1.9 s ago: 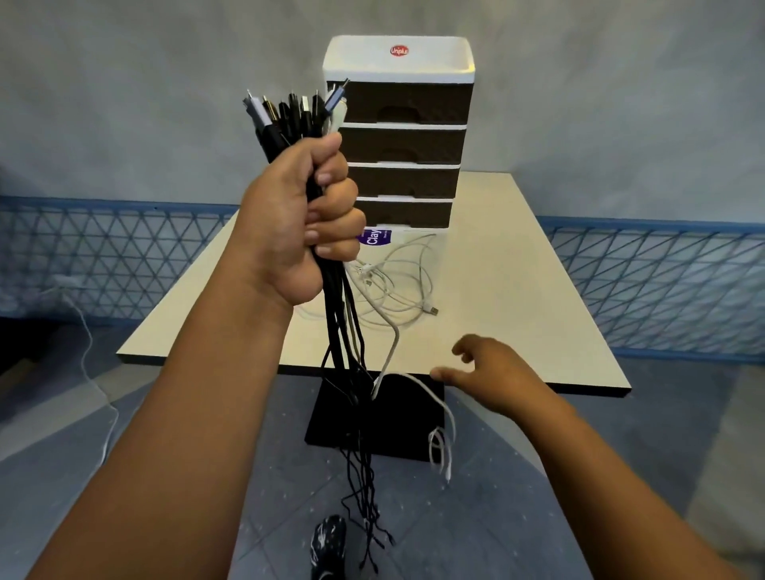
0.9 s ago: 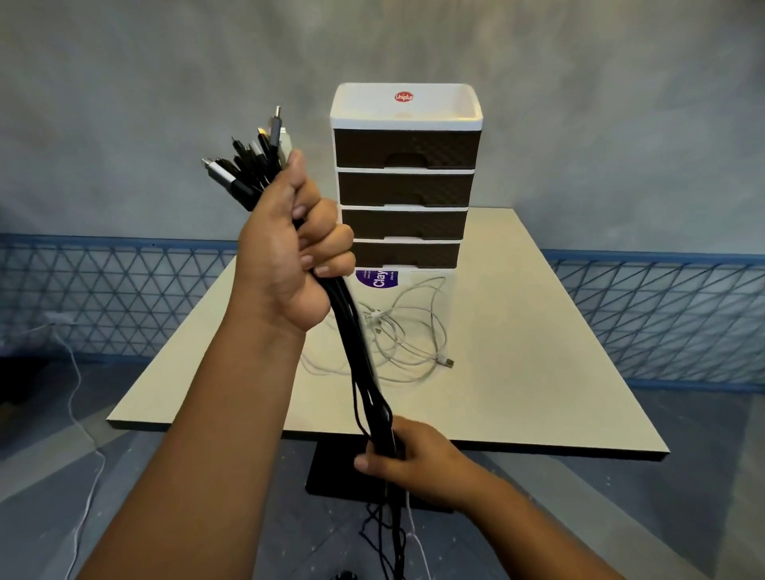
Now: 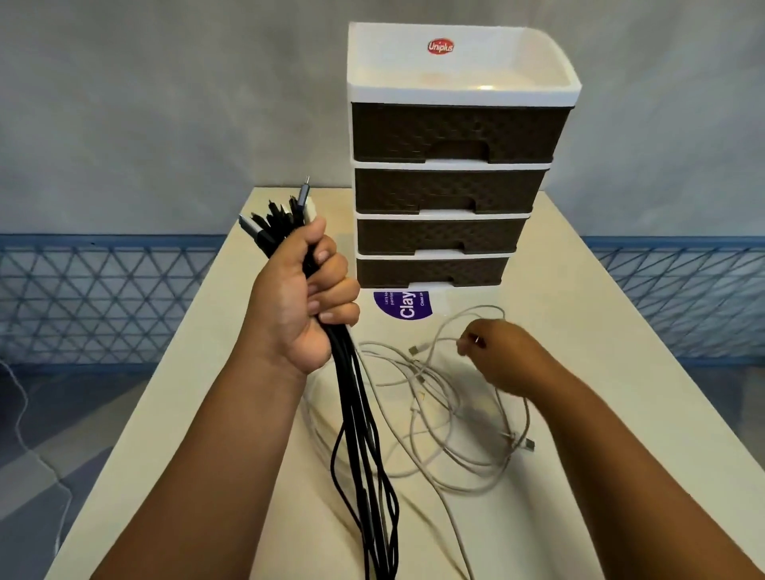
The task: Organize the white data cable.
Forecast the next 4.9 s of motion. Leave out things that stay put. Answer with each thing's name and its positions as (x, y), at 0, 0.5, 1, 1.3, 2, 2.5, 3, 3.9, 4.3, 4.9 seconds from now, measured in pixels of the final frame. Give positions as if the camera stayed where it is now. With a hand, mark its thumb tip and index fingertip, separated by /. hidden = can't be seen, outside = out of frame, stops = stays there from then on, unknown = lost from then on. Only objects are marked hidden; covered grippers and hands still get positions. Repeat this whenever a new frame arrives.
bundle of mostly black cables: (350, 383) (366, 362) (354, 362) (341, 379) (315, 372) (297, 362) (330, 387) (282, 390) (292, 388) (289, 414)
white cable with orange-tipped plug: (448, 425) (420, 374) (379, 379) (416, 450) (490, 260) (542, 280) (513, 302) (402, 451) (393, 456) (393, 480)
left hand: (323, 220)/(319, 259) (360, 209)/(396, 253) (330, 223)/(328, 266) (288, 222)/(296, 263) (248, 210)/(249, 255) (221, 190)/(220, 237) (355, 213)/(382, 252) (302, 264)/(295, 286) (317, 259)/(311, 278) (311, 269)/(305, 293)
right hand: (462, 339)/(459, 347) (397, 269)/(383, 273) (353, 372)/(365, 378) (400, 447)/(409, 467) (486, 267)/(491, 283) (540, 271)/(528, 292) (467, 241)/(428, 207) (556, 298)/(529, 296) (396, 351)/(399, 333) (395, 295)/(385, 305)

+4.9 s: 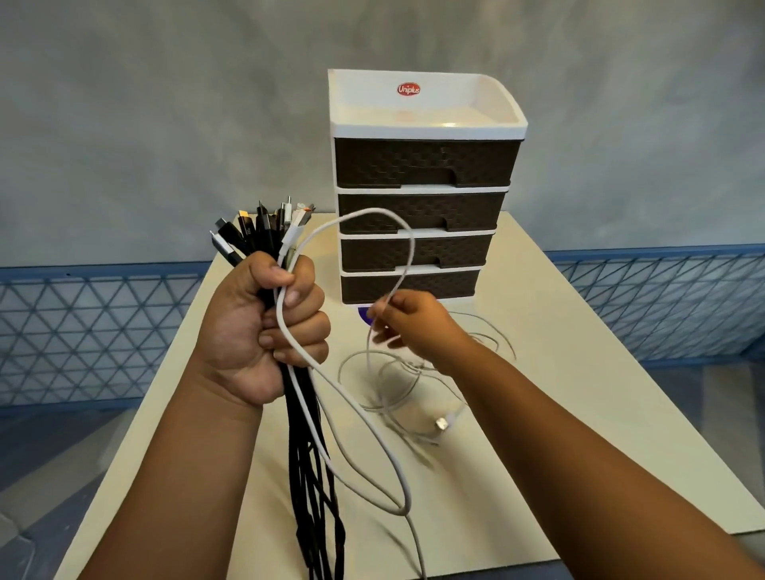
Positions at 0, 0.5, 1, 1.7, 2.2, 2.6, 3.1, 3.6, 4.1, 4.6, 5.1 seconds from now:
bundle of mostly black cables: (299, 401) (341, 464) outside outside outside outside outside outside outside outside outside
white cable with orange-tipped plug: (388, 466) (439, 513) outside outside outside outside outside outside outside outside outside
left hand: (313, 276)/(310, 296) (350, 322)/(349, 348) (434, 549)/(395, 557) outside outside outside (277, 556)/(252, 570) (280, 550)/(252, 557) outside (243, 498)/outside unknown
right hand: (380, 305)/(371, 315) (452, 267)/(430, 261) (503, 380)/(483, 370) (542, 528)/(506, 539) (416, 380)/(405, 370) (400, 522)/(398, 511) (427, 453)/(422, 457) (355, 529)/(369, 532) (459, 477)/(420, 484) (525, 537)/(525, 572) outside/(535, 536)

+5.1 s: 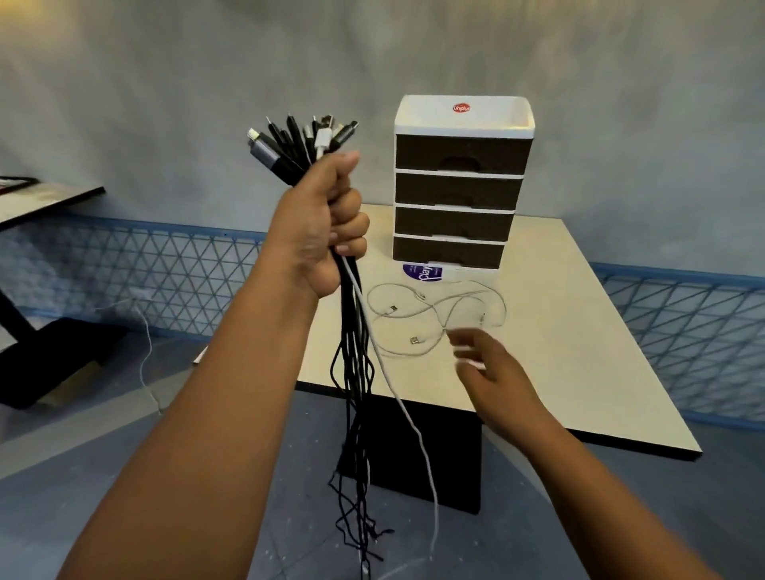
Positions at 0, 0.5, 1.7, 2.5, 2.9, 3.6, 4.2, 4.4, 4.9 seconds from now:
bundle of mostly black cables: (353, 323) (413, 304) (379, 257) (377, 254) (363, 258) (362, 254) (371, 254) (378, 266) (388, 282)
white cable with orange-tipped plug: (409, 419) (426, 339) (384, 285) (377, 270) (366, 284) (361, 277) (366, 279) (374, 293) hidden
thin white USB cable: (454, 305) (454, 305) (464, 289) (393, 292) (461, 305) (508, 170) (501, 195) (507, 222) (489, 351)
left hand: (355, 156)/(328, 196) (402, 132)/(387, 184) (378, 176)/(369, 194) (365, 184)/(361, 203) (342, 179)/(342, 196) (354, 180)/(349, 195) (370, 174)/(359, 195) (376, 174)/(364, 200) (372, 135)/(362, 177)
right hand: (460, 362)/(446, 334) (412, 356)/(419, 387) (459, 288)/(458, 291) (369, 269)/(379, 287) (477, 308)/(477, 324) (484, 124)/(478, 123) (477, 171)/(458, 174) (487, 214)/(475, 227) (473, 388)/(470, 405)

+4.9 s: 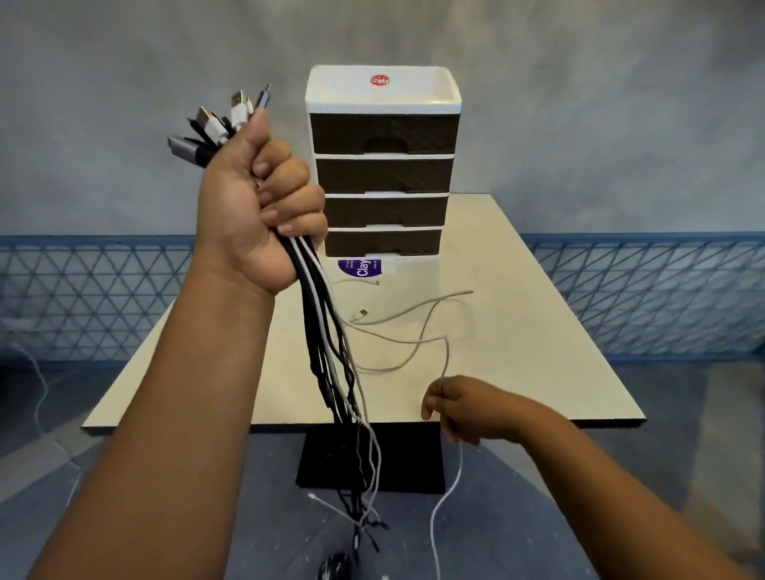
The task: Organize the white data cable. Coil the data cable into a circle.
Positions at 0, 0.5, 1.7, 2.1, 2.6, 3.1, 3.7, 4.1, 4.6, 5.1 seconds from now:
bundle of mostly black cables: (318, 311) (360, 326) (293, 271) (289, 268) (298, 272) (296, 293) (342, 324) (413, 204) (405, 213) (449, 199)
thin white USB cable: (446, 365) (439, 434) (326, 327) (312, 308) hidden hidden hidden hidden hidden hidden
thin grayish-white USB cable: (428, 313) (428, 313) (428, 313) (446, 275) (400, 259) (401, 297) (368, 347) (385, 381) (484, 350) (607, 362)
left hand: (269, 119)/(261, 179) (324, 104)/(304, 186) (267, 165)/(256, 189) (275, 186)/(264, 211) (307, 191)/(306, 217) (267, 192)/(272, 219) (343, 150)/(323, 203) outside outside outside
right hand: (431, 399)/(430, 419) (385, 410)/(387, 325) (338, 324)/(361, 332) (354, 306)/(350, 312) (301, 222)/(298, 221) (330, 314)/(322, 346) (381, 337)/(373, 327) (426, 250)/(393, 287) (464, 371)/(452, 332) (598, 136)/(599, 224)

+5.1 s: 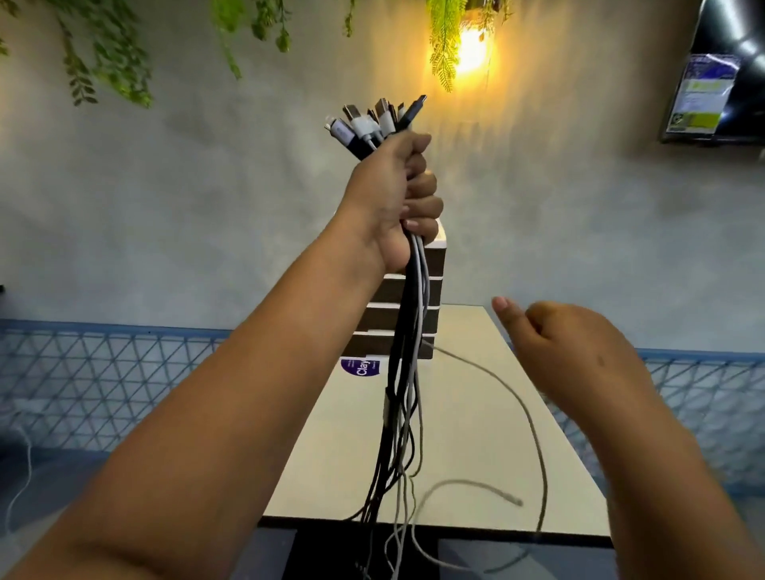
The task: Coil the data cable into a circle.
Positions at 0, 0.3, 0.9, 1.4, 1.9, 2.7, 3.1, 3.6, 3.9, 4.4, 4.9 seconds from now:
bundle of mostly black cables: (409, 323) (423, 328) (406, 314) (405, 315) (393, 320) (397, 328) (384, 308) (357, 263) (356, 259) (374, 284) (347, 275)
thin grayish-white USB cable: (538, 454) (492, 493) hidden hidden hidden hidden hidden hidden hidden hidden hidden
left hand: (433, 149)/(397, 174) (443, 144)/(410, 169) (370, 112)/(350, 127) (358, 146)/(341, 153) (287, 295)/(317, 305) (417, 273)/(414, 303) (382, 226)/(359, 246) (338, 160)/(314, 177) (332, 155)/(309, 170) (350, 184)/(331, 200) (296, 175)/(283, 183)
right hand: (495, 292)/(517, 344) (411, 307)/(427, 310) (397, 521)/(412, 502) (370, 393)/(383, 405) (404, 347)/(423, 377) (401, 360)/(388, 356) (393, 394)/(390, 405) (406, 535)/(411, 544) (423, 555)/(414, 550) (424, 356)/(421, 355) (385, 453)/(390, 470)

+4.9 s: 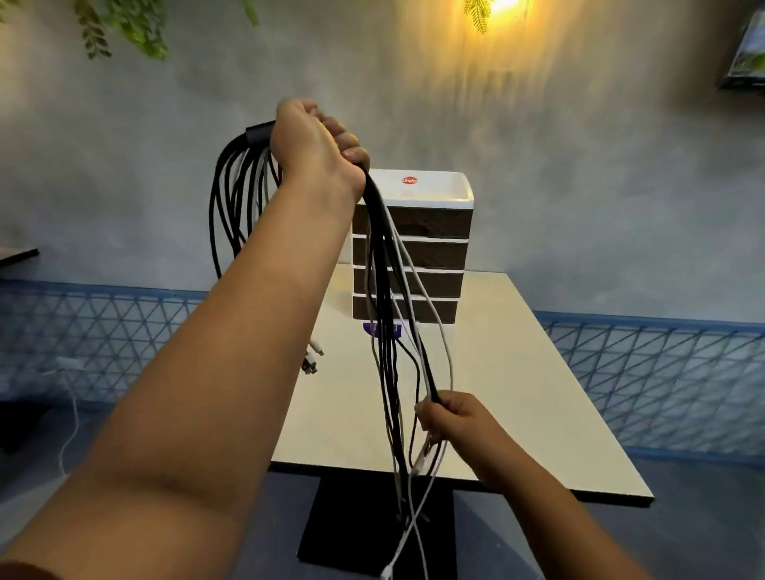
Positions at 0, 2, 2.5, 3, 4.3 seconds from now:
bundle of mostly black cables: (380, 227) (370, 202) (374, 192) (410, 214) (454, 300)
right hand: (416, 407)/(421, 423) (409, 514)/(416, 516) (461, 558)/(439, 536) (420, 277)/(434, 240) (412, 217)/(427, 232)

